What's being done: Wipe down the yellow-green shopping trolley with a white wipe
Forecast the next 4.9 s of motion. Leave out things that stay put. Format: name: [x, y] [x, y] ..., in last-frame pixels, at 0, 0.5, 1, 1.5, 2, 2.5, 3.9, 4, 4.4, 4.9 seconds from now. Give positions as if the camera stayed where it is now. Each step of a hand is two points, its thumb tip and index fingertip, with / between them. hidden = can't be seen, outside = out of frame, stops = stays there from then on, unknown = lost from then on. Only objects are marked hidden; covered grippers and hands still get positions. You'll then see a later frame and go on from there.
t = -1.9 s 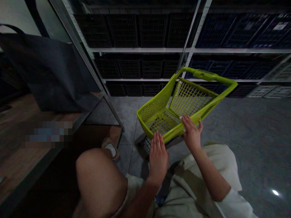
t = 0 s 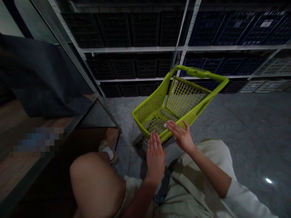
white wipe: [165, 125] [164, 126] [162, 128] [164, 127] [161, 128] [160, 128] [162, 128] [160, 128] [163, 128] [169, 123]
right hand: [179, 135]/[167, 124] [176, 136]/[164, 126] [175, 138]/[163, 127] [178, 138]/[165, 128] [175, 139]/[162, 128] [171, 143]/[157, 133] [170, 142]/[158, 131] [171, 141]/[158, 132] [170, 142]/[159, 131] [174, 139]/[164, 125]

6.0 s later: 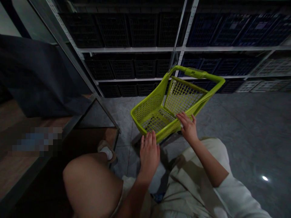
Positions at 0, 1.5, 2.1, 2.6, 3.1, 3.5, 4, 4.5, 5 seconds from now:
yellow-green shopping trolley: [169, 108] [170, 115] stops
white wipe: [179, 117] [213, 105] [197, 112] [201, 109] [204, 108] [212, 105] [203, 108] [192, 113] [186, 116]
left hand: [157, 144]/[155, 131] [174, 143]/[175, 129] [174, 143]/[174, 127] stops
right hand: [184, 127]/[176, 115] [214, 120]/[208, 107] [198, 126]/[190, 114] [202, 123]/[195, 111] [206, 122]/[200, 109] [216, 117]/[208, 105] [210, 119]/[200, 109] [205, 126]/[191, 114] [198, 126]/[185, 117]

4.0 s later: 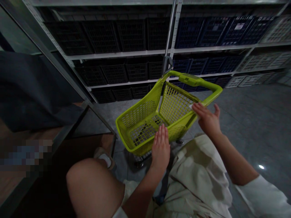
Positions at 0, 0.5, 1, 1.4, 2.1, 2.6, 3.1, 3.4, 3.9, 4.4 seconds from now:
white wipe: [192, 107] [183, 112] [177, 115] [167, 123] [189, 108] [181, 113] [169, 122] [191, 106] [199, 102] [191, 106]
right hand: [199, 116]/[189, 107] [195, 123]/[182, 113] [189, 123]/[177, 116] [176, 137]/[164, 127] [198, 117]/[186, 109] [193, 123]/[181, 114] [180, 134]/[168, 125] [194, 120]/[187, 107] [204, 112]/[196, 102] [198, 115]/[189, 107]

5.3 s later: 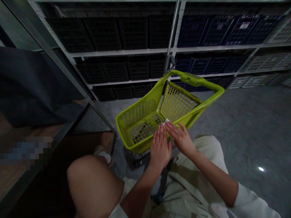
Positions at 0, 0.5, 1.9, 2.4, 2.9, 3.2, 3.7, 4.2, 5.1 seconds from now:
white wipe: [166, 122] [168, 121] [197, 105] [191, 108] [173, 118] [181, 112] [196, 105] [193, 108] [167, 123]
left hand: [170, 140]/[165, 127] [172, 141]/[166, 127] [170, 141]/[165, 127] [165, 143]/[165, 127] [166, 143]/[164, 127] [166, 143]/[164, 127] [165, 143]/[164, 127] stops
right hand: [176, 135]/[164, 125] [176, 134]/[166, 123] [202, 119]/[195, 105] [198, 121]/[189, 108] [186, 130]/[173, 120] [187, 127]/[178, 114] [198, 116]/[190, 106] [198, 118]/[191, 106] [173, 137]/[162, 126]

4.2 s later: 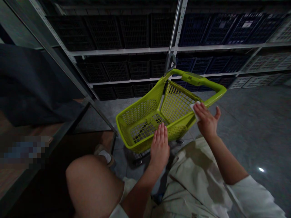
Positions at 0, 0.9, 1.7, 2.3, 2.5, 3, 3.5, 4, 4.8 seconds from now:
white wipe: [195, 107] [168, 123] [195, 107] [195, 106] [167, 122] [169, 120] [174, 117] [177, 115] [179, 114]
right hand: [200, 118]/[193, 106] [175, 137]/[163, 126] [199, 120]/[193, 106] [198, 121]/[193, 106] [175, 137]/[165, 124] [177, 135]/[168, 121] [180, 132]/[171, 118] [181, 130]/[174, 116] [188, 127]/[177, 116]

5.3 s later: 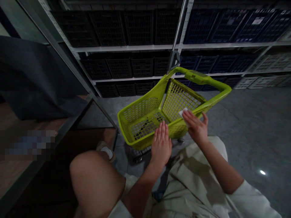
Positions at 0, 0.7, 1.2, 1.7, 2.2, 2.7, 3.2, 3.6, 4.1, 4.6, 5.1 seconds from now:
white wipe: [183, 112] [190, 109] [192, 107] [195, 106] [212, 97] [223, 90] [223, 90] [224, 89] [224, 87] [216, 92] [214, 94]
left hand: [169, 139]/[167, 124] [169, 139]/[167, 125] [169, 139]/[167, 125] [168, 139]/[166, 125] [171, 137]/[166, 123] [200, 122]/[201, 107] [199, 122]/[201, 107] [200, 124]/[201, 107] [200, 125]/[201, 107] [199, 124]/[200, 107] [198, 123]/[200, 107]
right hand: [190, 126]/[181, 114] [192, 125]/[186, 111] [194, 123]/[187, 110] [197, 121]/[191, 108] [217, 111]/[210, 99] [228, 105]/[221, 92] [224, 105]/[218, 92] [228, 103]/[221, 90] [226, 101]/[218, 90] [220, 105]/[212, 95] [217, 110]/[210, 96]

